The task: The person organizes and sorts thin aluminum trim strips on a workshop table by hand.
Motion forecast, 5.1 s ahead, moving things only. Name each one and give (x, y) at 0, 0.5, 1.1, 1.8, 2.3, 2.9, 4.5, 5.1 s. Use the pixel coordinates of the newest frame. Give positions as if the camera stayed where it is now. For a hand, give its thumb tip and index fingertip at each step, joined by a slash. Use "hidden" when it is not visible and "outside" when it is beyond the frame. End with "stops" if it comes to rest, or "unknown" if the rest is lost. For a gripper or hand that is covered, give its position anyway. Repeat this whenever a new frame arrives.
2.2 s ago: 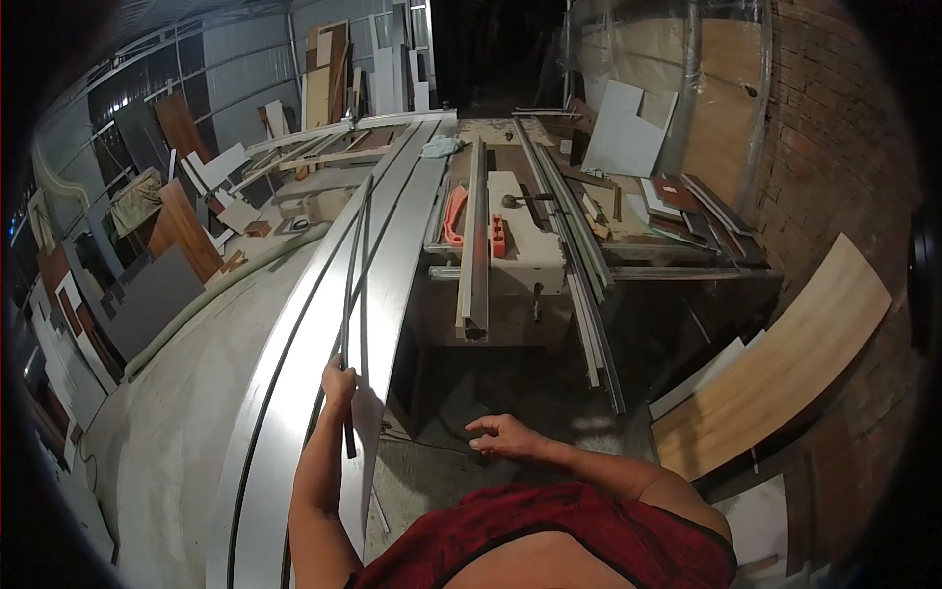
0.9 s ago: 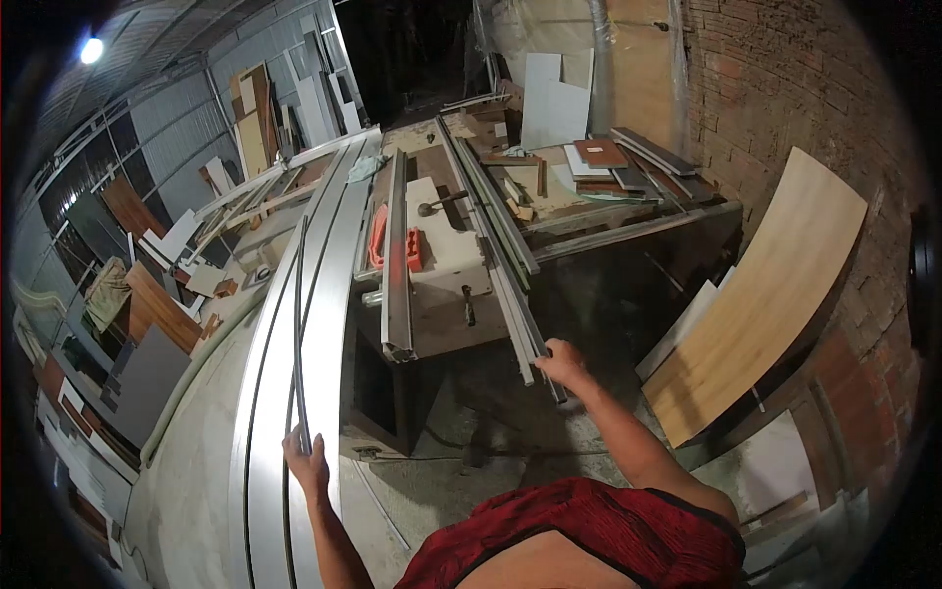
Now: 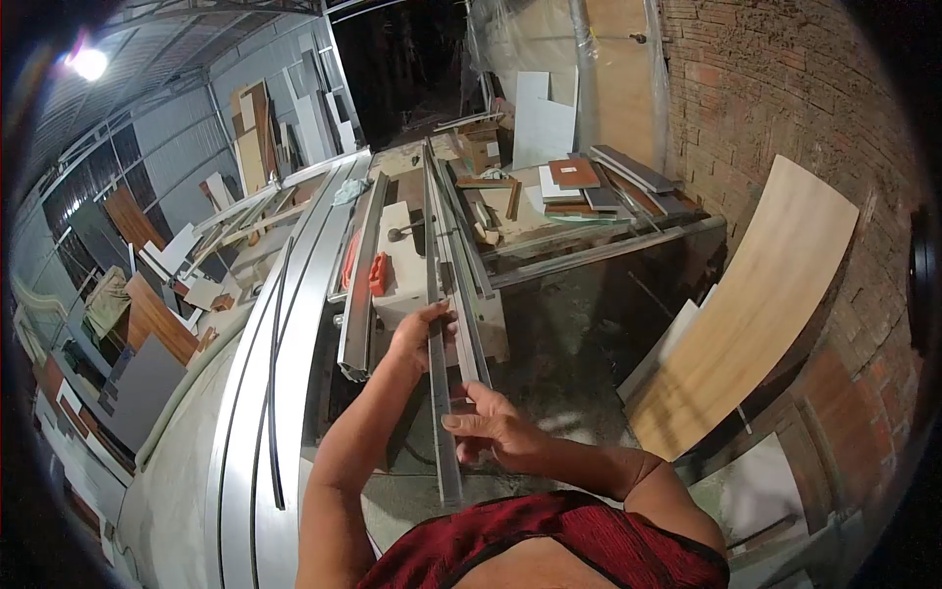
long gray aluminum trim strip: (434, 294) (364, 338) (380, 347) (388, 363) (366, 402) (327, 516) hidden outside
left hand: (444, 300)/(447, 307) (363, 411)/(354, 396) (378, 543)/(354, 514) outside/(377, 567) outside outside unknown
right hand: (451, 418)/(445, 407) (432, 338)/(434, 352) (378, 315)/(390, 324) (384, 330)/(384, 336) (356, 392)/(364, 390) (327, 546)/(341, 547) unknown

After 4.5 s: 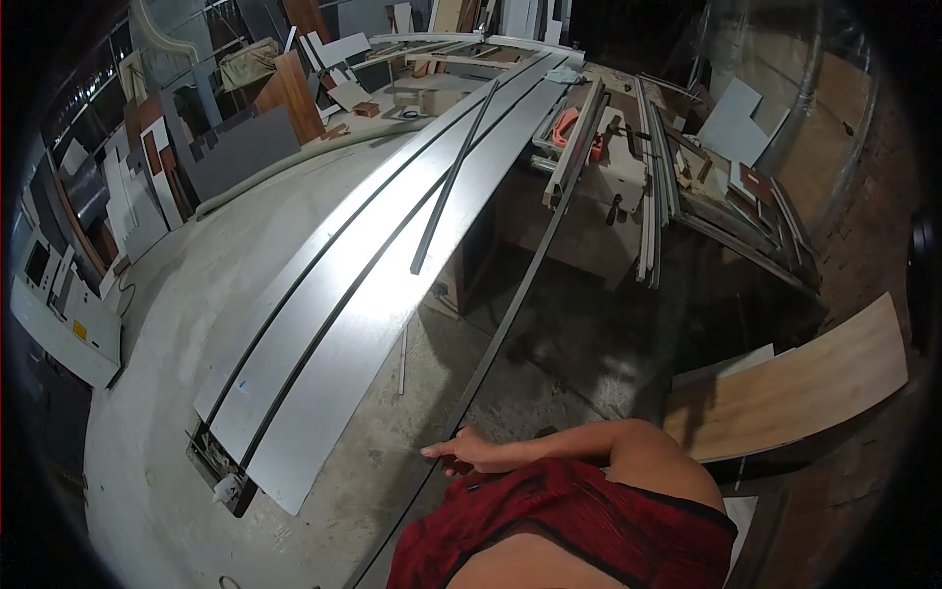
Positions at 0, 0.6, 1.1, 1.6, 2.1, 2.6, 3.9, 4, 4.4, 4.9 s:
long gray aluminum trim strip: hidden (445, 436) (463, 432) (472, 401) (479, 406) (488, 396) (500, 389) (499, 392) (486, 404) (452, 455)

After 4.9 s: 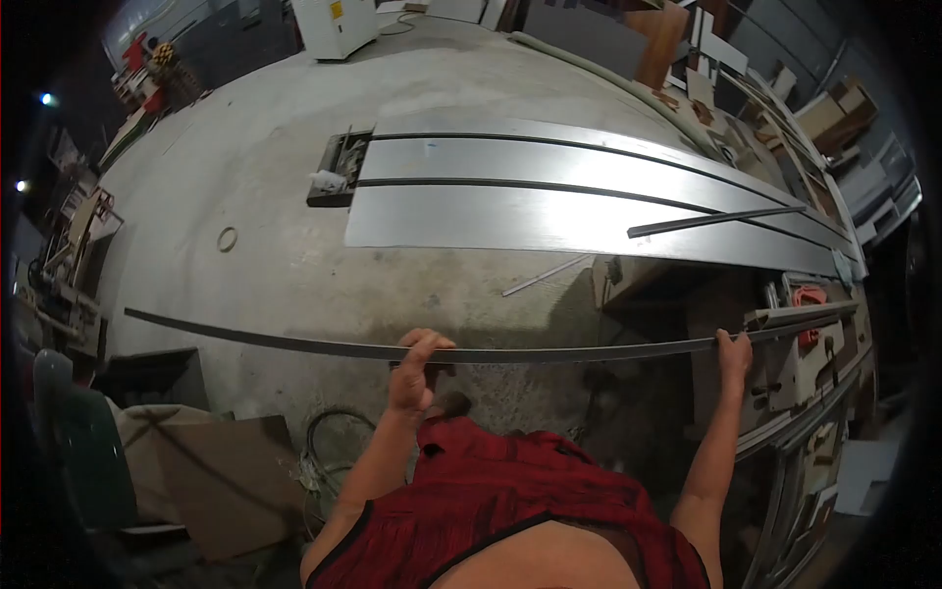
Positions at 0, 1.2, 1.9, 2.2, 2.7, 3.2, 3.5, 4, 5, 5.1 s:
long gray aluminum trim strip: (493, 356) (552, 358) (650, 361) (656, 359) (686, 351) (691, 351) (686, 353) (672, 359) (692, 343) (702, 344)
left hand: (428, 337)/(439, 340) (551, 349)/(568, 350) (756, 484)/(746, 466) (768, 565)/(742, 565) (779, 560)/(733, 572) (778, 558)/(730, 569) (792, 544)/(751, 548) (688, 389)/(688, 352) (684, 353)/(706, 339) (694, 353)/(714, 339)
right hand: (723, 330)/(735, 336) (730, 329)/(756, 329) (730, 340)/(754, 336) (730, 337)/(758, 336) (734, 338)/(764, 337) (733, 339)/(764, 338) (734, 339)/(762, 340) (742, 341)/(768, 344) (748, 327)/(761, 333) (749, 329)/(757, 335)

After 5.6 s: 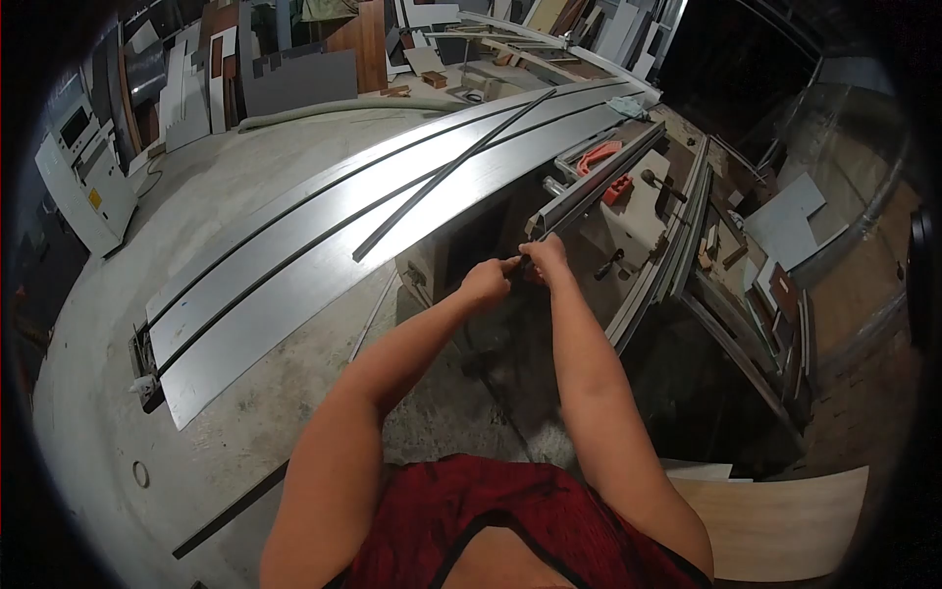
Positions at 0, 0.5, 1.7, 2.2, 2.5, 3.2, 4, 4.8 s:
long gray aluminum trim strip: (517, 264) (532, 252) (522, 259) (525, 257) (529, 254) (551, 235) (553, 228) (552, 225)
left hand: (501, 282)/(515, 257) (520, 271)/(530, 247) (397, 379)/(398, 388) (418, 362)/(418, 376) (457, 324)/(451, 337) (512, 284)/(500, 296) (386, 393)/(384, 398) (391, 374)/(391, 392)
right hand: (524, 245)/(535, 245) (535, 241)/(552, 233) (543, 231)/(560, 222) (538, 236)/(558, 225) (531, 240)/(560, 224) (519, 255)/(559, 233) (529, 243)/(553, 227) (529, 237)/(554, 225)

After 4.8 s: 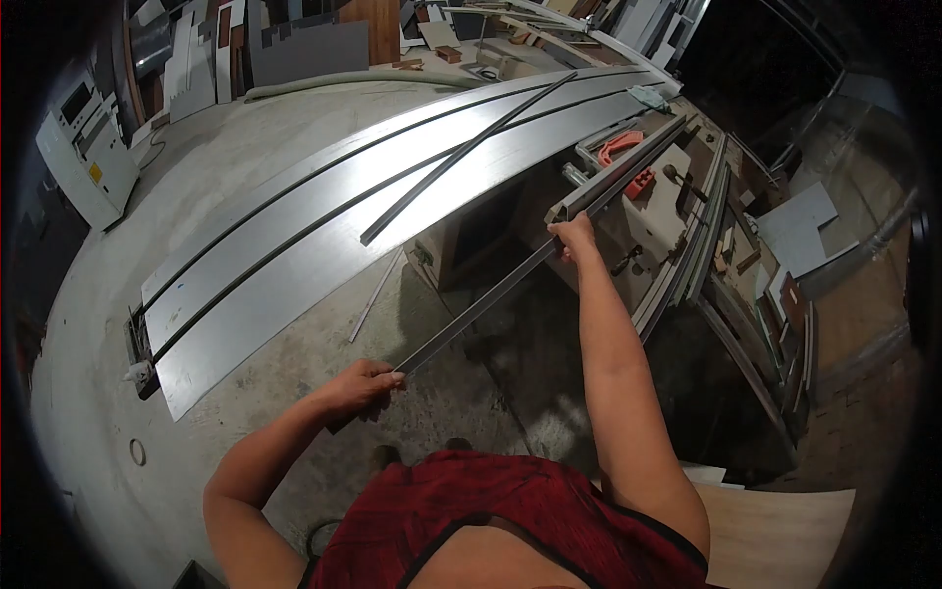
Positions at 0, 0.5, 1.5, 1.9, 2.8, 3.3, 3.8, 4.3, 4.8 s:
long gray aluminum trim strip: (580, 221) (589, 214) (595, 212) (602, 200) (612, 192) (622, 185) (628, 179) stops
left hand: (402, 376)/(400, 393) (458, 333)/(451, 352) (526, 275)/(514, 289) (501, 295)/(492, 316) (542, 260)/(532, 280) (562, 241)/(554, 263) (573, 232)/(564, 251) (575, 228)/(564, 245) (577, 229)/(568, 243)
right hand: (551, 229)/(577, 217) (549, 233)/(567, 230) (539, 247)/(565, 230) (547, 242)/(573, 220) (544, 241)/(563, 233) (562, 231)/(588, 214) (571, 223)/(596, 208) (575, 218)/(601, 202) (577, 217)/(602, 202)

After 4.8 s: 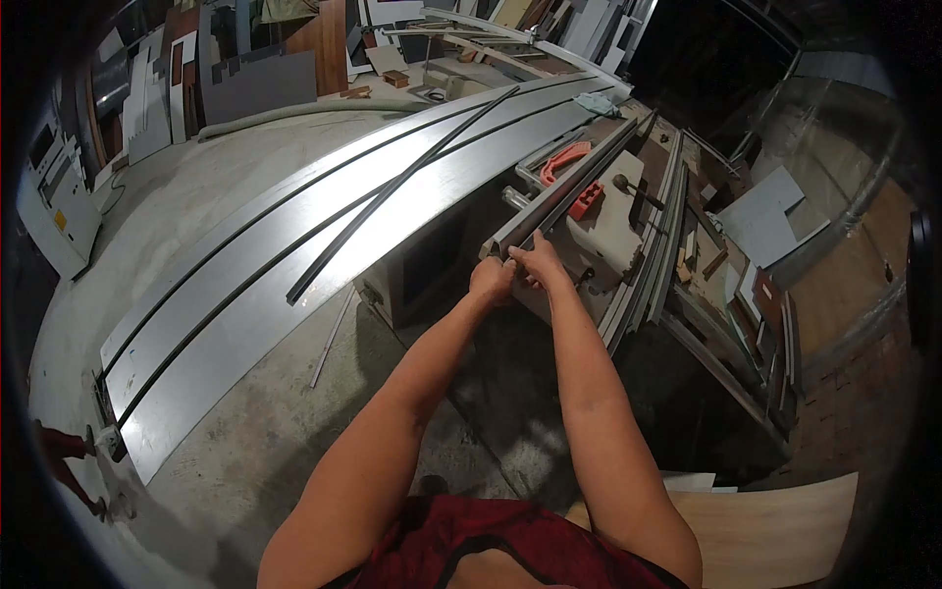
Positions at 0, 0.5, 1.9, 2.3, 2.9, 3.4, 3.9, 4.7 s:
long gray aluminum trim strip: (573, 199) (569, 200) (563, 199) (553, 211) (537, 226) (526, 235) (516, 253) (493, 272)
left hand: (513, 264)/(506, 280) (513, 264)/(505, 278) (488, 290)/(476, 290) (464, 318)/(453, 316) (479, 286)/(473, 272) (482, 302)/(495, 270) (461, 327)/(485, 290) (398, 383)/(426, 340)
right hand: (512, 251)/(541, 229) (514, 252)/(542, 230) (499, 267)/(523, 247) (499, 268)/(530, 245) (490, 282)/(497, 272) (432, 325)/(439, 323) (504, 300)/(514, 294) (493, 269)/(531, 249)

